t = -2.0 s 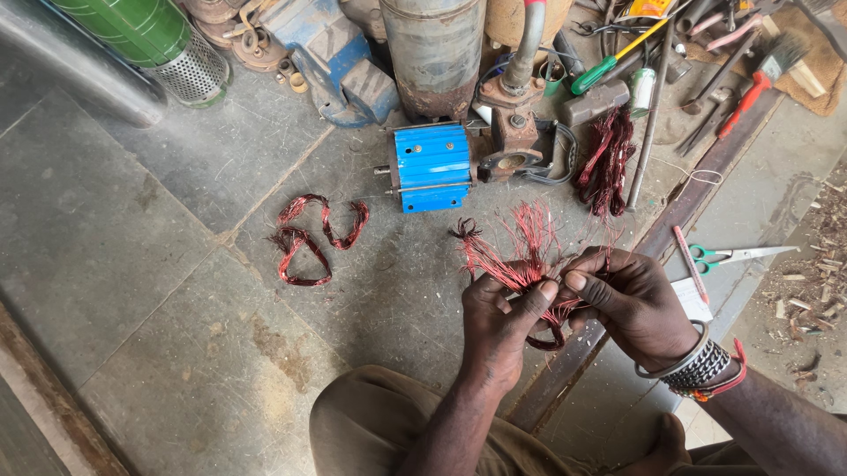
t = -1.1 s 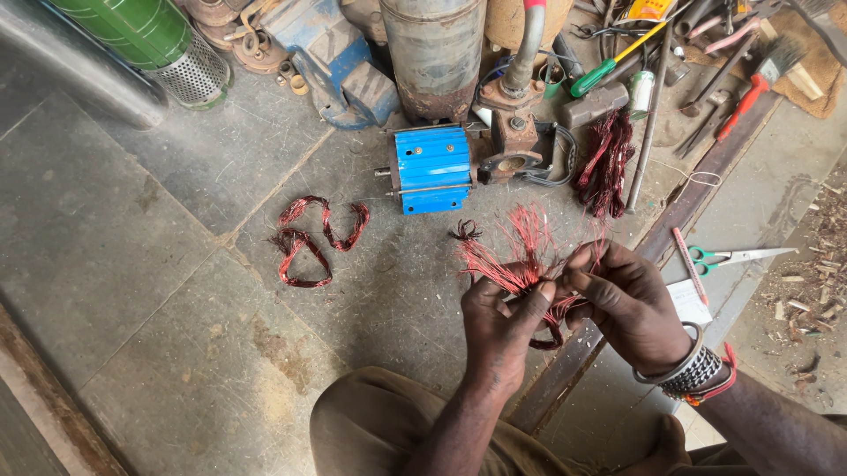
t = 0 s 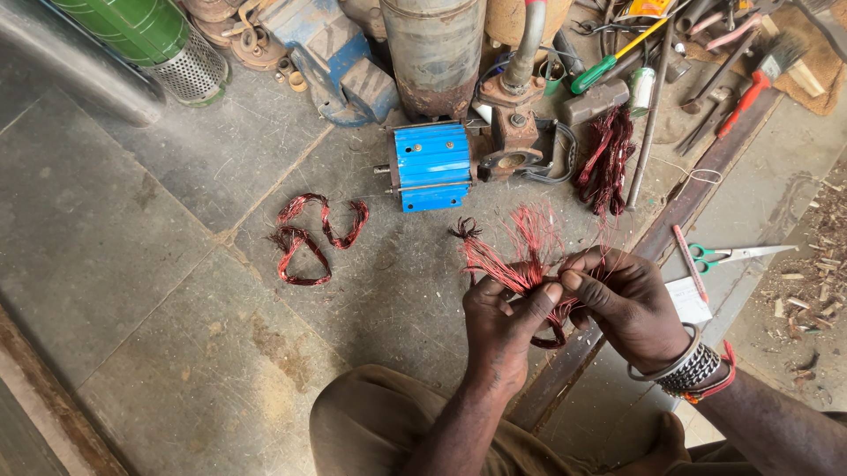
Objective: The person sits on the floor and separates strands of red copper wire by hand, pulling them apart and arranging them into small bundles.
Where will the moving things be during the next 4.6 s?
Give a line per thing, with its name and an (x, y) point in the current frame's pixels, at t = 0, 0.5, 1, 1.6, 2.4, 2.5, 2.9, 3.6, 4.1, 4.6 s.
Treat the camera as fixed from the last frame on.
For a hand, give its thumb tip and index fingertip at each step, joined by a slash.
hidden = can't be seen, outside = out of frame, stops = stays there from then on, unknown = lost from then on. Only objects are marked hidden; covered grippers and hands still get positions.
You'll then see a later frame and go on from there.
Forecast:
right hand: (576, 279)/(563, 275) (577, 278)/(564, 278) (576, 278)/(564, 275) (574, 282)/(564, 278) (581, 283)/(570, 273) (577, 281)/(565, 271) (595, 278)/(587, 274) (593, 268)/(580, 256) (599, 262)/(589, 262) (577, 277)/(566, 271)

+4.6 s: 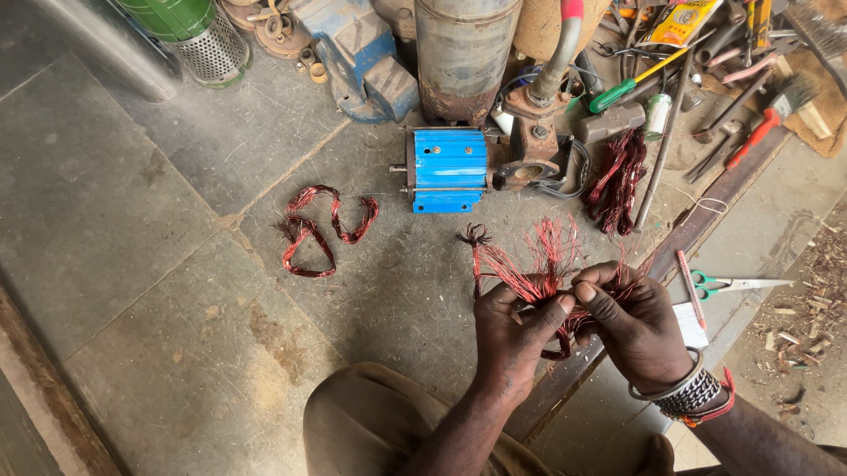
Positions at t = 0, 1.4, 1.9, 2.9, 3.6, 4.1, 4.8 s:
right hand: (588, 293)/(577, 287) (610, 285)/(596, 286) (603, 285)/(587, 285) (592, 294)/(576, 279) (603, 289)/(590, 284) (586, 305)/(573, 293) (603, 293)/(587, 288)

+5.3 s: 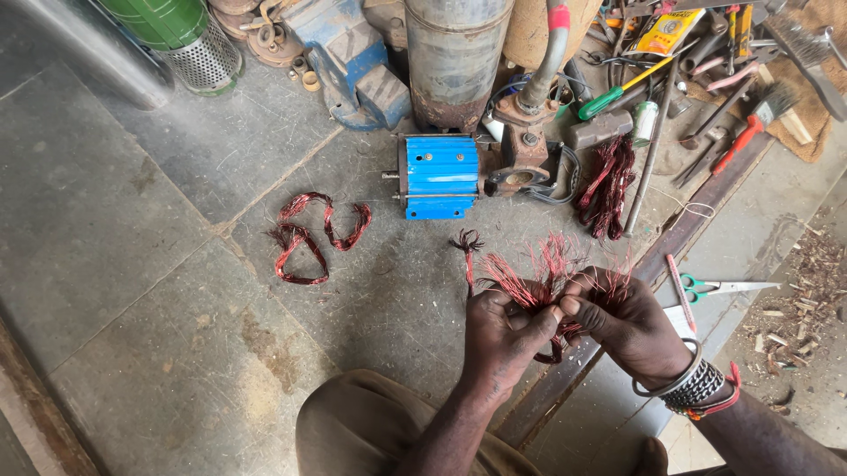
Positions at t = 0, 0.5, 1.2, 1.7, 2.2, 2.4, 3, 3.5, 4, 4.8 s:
left hand: (555, 313)/(552, 305) (553, 311)/(551, 302) (557, 309)/(552, 303) (554, 305)/(550, 292) (554, 306)/(551, 297) (553, 305)/(550, 294) (558, 308)/(554, 298) (552, 305)/(547, 292) (552, 305)/(546, 293) (556, 302)/(549, 287)
right hand: (573, 305)/(565, 301) (573, 303)/(564, 300) (574, 298)/(565, 293) (575, 293)/(563, 289) (571, 297)/(566, 296) (572, 297)/(565, 296) (573, 296)/(565, 291) (583, 300)/(577, 283) (574, 293)/(563, 292) (576, 294)/(566, 293)

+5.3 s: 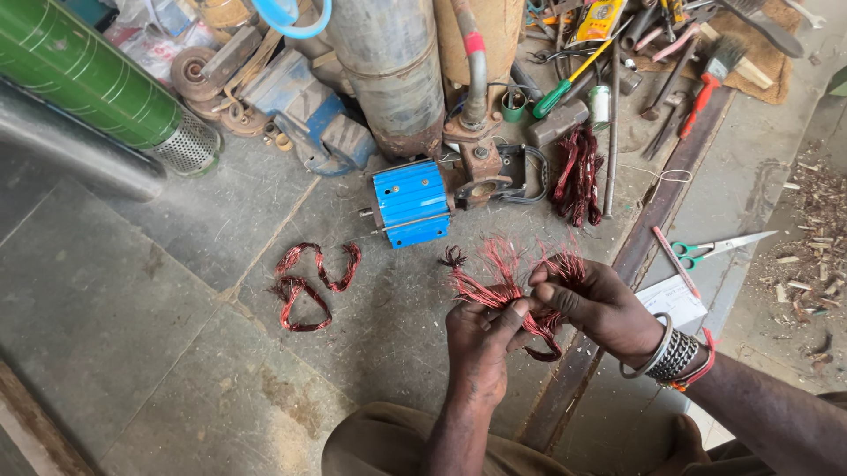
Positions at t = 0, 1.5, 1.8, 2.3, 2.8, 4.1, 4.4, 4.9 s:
right hand: (546, 293)/(533, 289) (549, 306)/(541, 303) (557, 295)/(541, 294) (542, 321)/(537, 304) (547, 308)/(534, 293) (545, 299)/(532, 297) (546, 294)/(536, 299) (555, 286)/(541, 279)

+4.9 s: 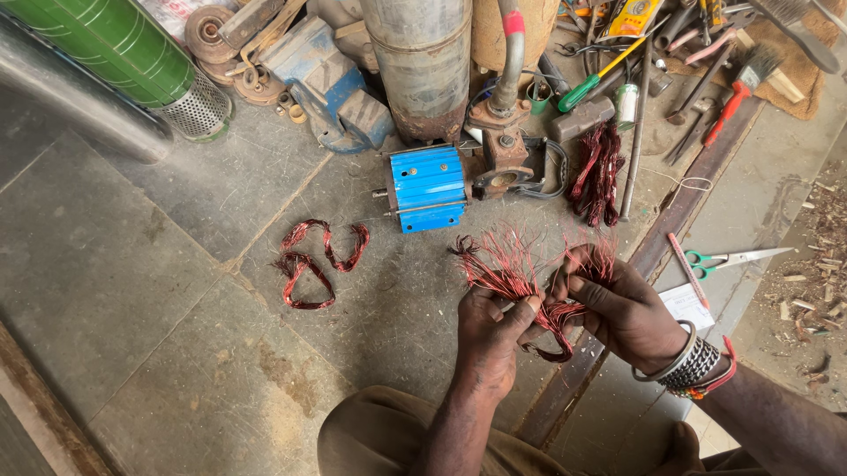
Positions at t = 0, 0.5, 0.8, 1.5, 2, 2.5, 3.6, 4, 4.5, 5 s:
right hand: (577, 281)/(561, 273) (586, 268)/(560, 282) (562, 305)/(550, 288) (563, 295)/(553, 292) (571, 288)/(559, 280) (558, 298)/(552, 297) (573, 289)/(555, 285) (564, 296)/(554, 284) (561, 299)/(555, 297) (566, 294)/(556, 293)

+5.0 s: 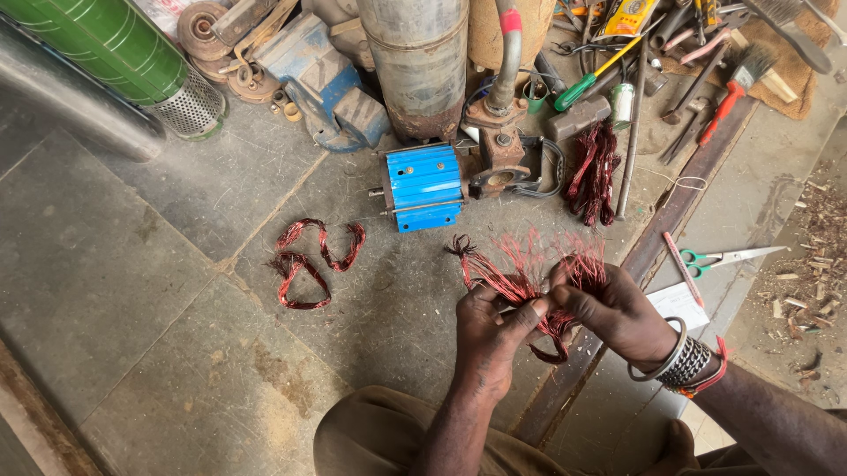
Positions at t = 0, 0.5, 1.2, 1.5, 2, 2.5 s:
right hand: (562, 294)/(552, 293) (569, 291)/(556, 278) (580, 295)/(568, 282) (577, 298)/(562, 276) (572, 279)/(559, 280) (562, 288)/(552, 288)

